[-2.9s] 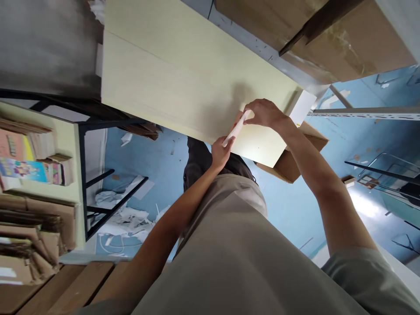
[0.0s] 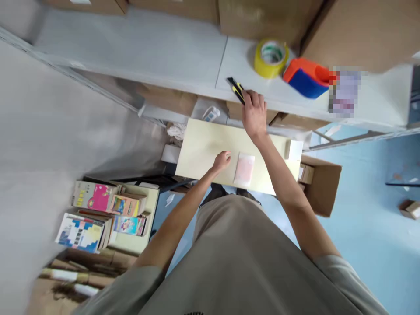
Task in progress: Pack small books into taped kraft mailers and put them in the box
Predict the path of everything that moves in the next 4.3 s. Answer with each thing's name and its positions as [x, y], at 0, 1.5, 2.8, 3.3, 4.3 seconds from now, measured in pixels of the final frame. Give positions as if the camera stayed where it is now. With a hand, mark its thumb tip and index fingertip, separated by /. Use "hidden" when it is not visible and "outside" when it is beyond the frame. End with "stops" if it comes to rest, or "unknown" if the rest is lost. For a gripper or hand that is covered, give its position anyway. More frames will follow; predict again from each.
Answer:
yellow and black utility knife: [238, 91] [239, 161] [240, 162] [239, 163] [237, 172]
left hand: [230, 157]/[233, 154] [228, 171]/[237, 158] [234, 171]/[239, 156] [235, 171]/[239, 157] [234, 175]/[238, 156]
right hand: [243, 104]/[240, 92] [237, 164]/[242, 156] [237, 165]/[242, 157] [236, 167]/[241, 159] [235, 179]/[239, 166]

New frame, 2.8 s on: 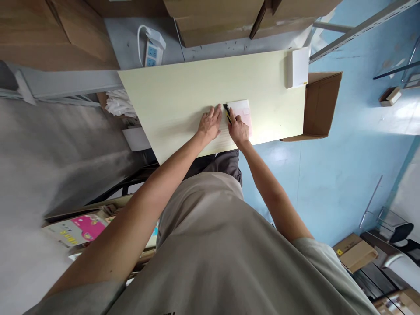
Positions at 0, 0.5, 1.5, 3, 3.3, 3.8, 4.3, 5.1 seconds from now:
yellow and black utility knife: [229, 115] [229, 117] [231, 130] [235, 150] [235, 153] [239, 156] [247, 99] outside
left hand: [229, 130]/[226, 108] [230, 130]/[226, 109] [230, 135]/[226, 108] [231, 135]/[225, 109] [230, 136]/[225, 109] [229, 133]/[225, 110] [228, 130]/[223, 99] [221, 122]/[214, 110]
right hand: [229, 121]/[231, 108] [229, 124]/[230, 110] [232, 139]/[231, 122] [236, 157]/[235, 143] [239, 160]/[236, 147] [241, 163]/[239, 149] [245, 112]/[249, 75] outside

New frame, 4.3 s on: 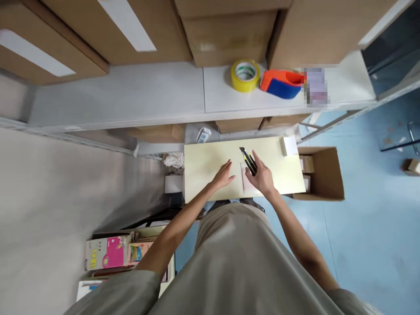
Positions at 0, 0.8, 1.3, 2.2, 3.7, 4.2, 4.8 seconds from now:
pink book in translucent wrap: [250, 179] [250, 179] [252, 174] [262, 166] [228, 176] [213, 170] [198, 167]
yellow and black utility knife: [249, 161] [221, 94] stops
left hand: [239, 178]/[237, 160] [235, 173]/[232, 166] [250, 182]/[248, 179] [252, 170]/[249, 170] [218, 180]/[214, 173] [220, 183]/[216, 174] [194, 174]/[196, 168]
right hand: [248, 168]/[250, 150] [227, 114]/[223, 110] [257, 174]/[259, 170] [266, 167]/[261, 167] [238, 170]/[241, 175] [216, 178]/[220, 180] [205, 172]/[210, 169]

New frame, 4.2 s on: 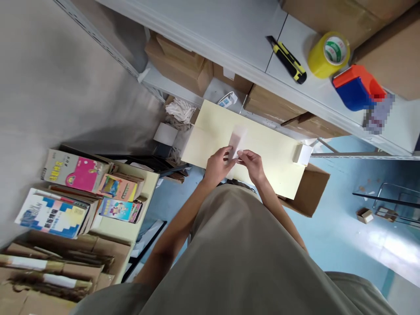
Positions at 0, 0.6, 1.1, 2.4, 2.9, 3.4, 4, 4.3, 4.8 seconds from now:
pink book in translucent wrap: [236, 143] [212, 132] [210, 125] [214, 127] stops
small kraft cardboard mailer box: [43, 305] [43, 305] [43, 305] [43, 305] [43, 305] outside outside [82, 277] [199, 206]
left hand: [235, 159]/[234, 149] [205, 137]/[208, 132] [202, 129]/[203, 125] outside/[74, 290] [96, 298]/[78, 294] outside/[64, 312] outside outside/[22, 291] unknown
right hand: [238, 152]/[237, 156] [217, 141]/[221, 140] [215, 135]/[219, 135] [82, 294]/[98, 273] outside outside outside/[17, 297] [92, 273]/[119, 240] [231, 213]/[235, 202]

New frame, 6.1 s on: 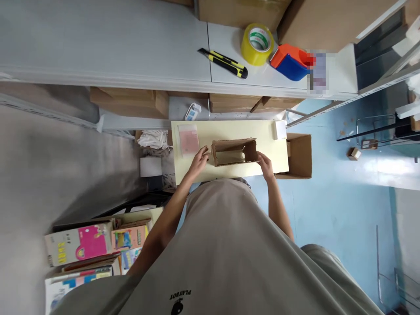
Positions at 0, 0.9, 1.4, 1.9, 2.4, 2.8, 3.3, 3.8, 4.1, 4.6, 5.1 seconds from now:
small kraft cardboard mailer box: [234, 151] [244, 146] [244, 146] [246, 145] [244, 150] [245, 153] [245, 151] [246, 149] stops
left hand: [209, 153]/[208, 144] [230, 148]/[224, 145] [223, 159]/[219, 151] [232, 157]/[227, 153] [226, 156]/[221, 140] [224, 159]/[225, 150] [226, 155]/[229, 152] [229, 153]/[229, 149] [230, 152]/[230, 150] [227, 149]/[228, 148] [228, 148]/[227, 146]
right hand: [257, 154]/[254, 152] [258, 145]/[257, 144] [267, 152]/[263, 147] [263, 153]/[259, 149] [259, 147]/[262, 137] [260, 150]/[258, 145] [261, 149]/[257, 147] stops

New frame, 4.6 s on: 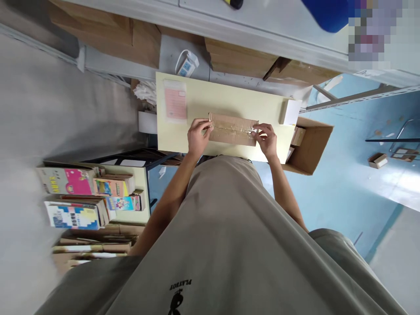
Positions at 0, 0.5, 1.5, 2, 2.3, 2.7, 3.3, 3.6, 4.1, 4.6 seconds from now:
small kraft cardboard mailer box: [233, 129] [232, 130] [233, 140] [233, 140] [233, 140] [187, 132] [197, 128] [204, 129] [217, 127] [223, 128]
orange and blue tape dispenser: [329, 13] [329, 13] outside [223, 113] [173, 122] [171, 143] [169, 150] [164, 143] [175, 133] [185, 134]
left hand: [211, 125]/[214, 125] [210, 125]/[210, 123] [269, 59]/[279, 54] [223, 127]/[221, 123] [199, 137]/[199, 134] [163, 124]/[188, 127] [187, 132]/[196, 138] [184, 126]/[192, 131] [204, 122]/[205, 126] [212, 124]/[211, 125]
right hand: [253, 131]/[252, 128] [253, 132]/[252, 129] [318, 12]/outside [227, 124]/[235, 114] [193, 134]/[205, 124] [193, 152]/[208, 142] [192, 152]/[216, 154] [190, 148]/[222, 151] [200, 134]/[221, 137] [207, 135]/[226, 137]

